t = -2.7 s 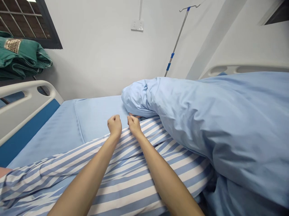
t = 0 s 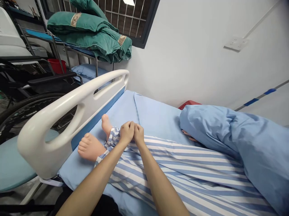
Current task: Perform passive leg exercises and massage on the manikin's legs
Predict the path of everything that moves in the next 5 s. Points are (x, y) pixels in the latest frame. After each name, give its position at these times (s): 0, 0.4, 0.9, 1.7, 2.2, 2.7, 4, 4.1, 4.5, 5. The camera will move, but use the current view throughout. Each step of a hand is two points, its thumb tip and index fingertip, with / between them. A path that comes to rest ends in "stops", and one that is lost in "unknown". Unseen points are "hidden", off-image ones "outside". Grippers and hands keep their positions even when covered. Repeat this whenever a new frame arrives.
left hand: (134, 121)/(134, 128) (134, 124)/(135, 129) (136, 126)/(136, 130) (140, 128)/(140, 132) (140, 129)/(140, 133) (140, 130)/(140, 134) (155, 131)/(154, 137) (157, 131)/(156, 137) (162, 132)/(161, 139) (164, 134)/(161, 140)
right hand: (135, 123)/(134, 129) (137, 123)/(137, 129) (139, 124)/(140, 131) (143, 124)/(143, 132) (143, 126)/(143, 132) (144, 126)/(144, 133) (160, 128)/(161, 136) (161, 128)/(162, 136) (166, 127)/(167, 134) (169, 130)/(170, 138)

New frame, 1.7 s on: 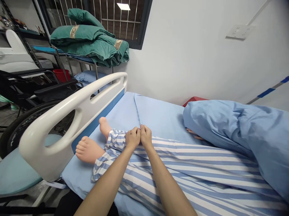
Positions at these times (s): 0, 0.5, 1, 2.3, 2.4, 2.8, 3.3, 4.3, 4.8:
left hand: (138, 129)/(139, 134) (138, 130)/(139, 134) (139, 131)/(139, 135) (154, 132)/(153, 138) (156, 131)/(155, 138) (161, 132)/(161, 139) (164, 134)/(162, 141) (179, 133)/(178, 140) (178, 136)/(176, 142)
right hand: (141, 125)/(142, 132) (141, 126)/(142, 133) (142, 127)/(143, 134) (159, 128)/(161, 136) (160, 128)/(161, 136) (165, 126)/(167, 134) (169, 130)/(171, 138) (186, 130)/(184, 138) (195, 133)/(194, 142)

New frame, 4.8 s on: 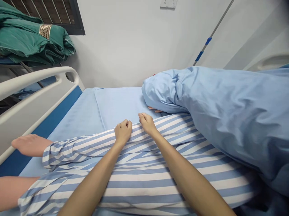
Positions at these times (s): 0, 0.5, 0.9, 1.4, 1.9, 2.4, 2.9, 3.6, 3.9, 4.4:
left hand: (128, 122)/(129, 128) (142, 117)/(142, 124) (148, 114)/(148, 121) (142, 120)/(141, 126) (61, 157)/(61, 169) (70, 169)/(74, 170) (62, 173)/(71, 168) (50, 176)/(60, 176) (62, 175)/(70, 164) (65, 178)/(74, 169)
right hand: (139, 114)/(141, 122) (146, 111)/(148, 119) (152, 108)/(153, 115) (165, 110)/(161, 114) (160, 112)/(160, 117) (87, 144)/(97, 154) (50, 174)/(54, 187) (56, 168)/(58, 179) (58, 168)/(60, 180) (66, 170)/(69, 182)

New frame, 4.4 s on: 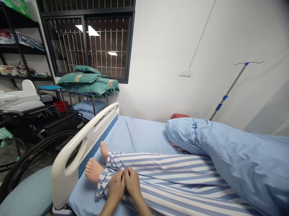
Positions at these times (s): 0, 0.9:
right hand: (126, 168)/(126, 177) (129, 166)/(132, 173)

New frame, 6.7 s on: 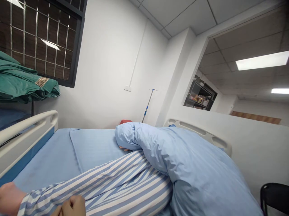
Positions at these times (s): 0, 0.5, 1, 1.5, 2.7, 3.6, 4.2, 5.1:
right hand: (69, 205)/(69, 212) (68, 205)/(69, 213) (68, 204)/(67, 213) (70, 196)/(68, 211) (83, 193)/(80, 208) (94, 185)/(97, 197) (89, 197)/(88, 211) (99, 187)/(101, 199)

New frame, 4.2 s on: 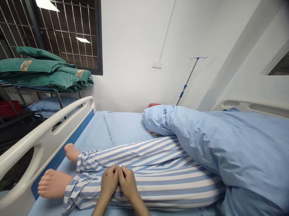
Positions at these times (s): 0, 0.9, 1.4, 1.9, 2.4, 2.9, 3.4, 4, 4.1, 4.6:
left hand: (117, 168)/(117, 176) (124, 164)/(126, 171) (127, 166)/(127, 174) (141, 158)/(138, 168) (138, 164)/(139, 169) (138, 164)/(139, 171) (146, 160)/(146, 169) (148, 165)/(150, 173) (149, 166)/(151, 173) (151, 167)/(152, 174)
right hand: (119, 168)/(119, 178) (127, 163)/(129, 173) (135, 163)/(139, 172) (139, 161)/(139, 169) (141, 161)/(141, 169) (141, 165)/(142, 174) (149, 161)/(150, 170) (152, 160)/(157, 168) (156, 159)/(161, 168) (157, 166)/(160, 176)

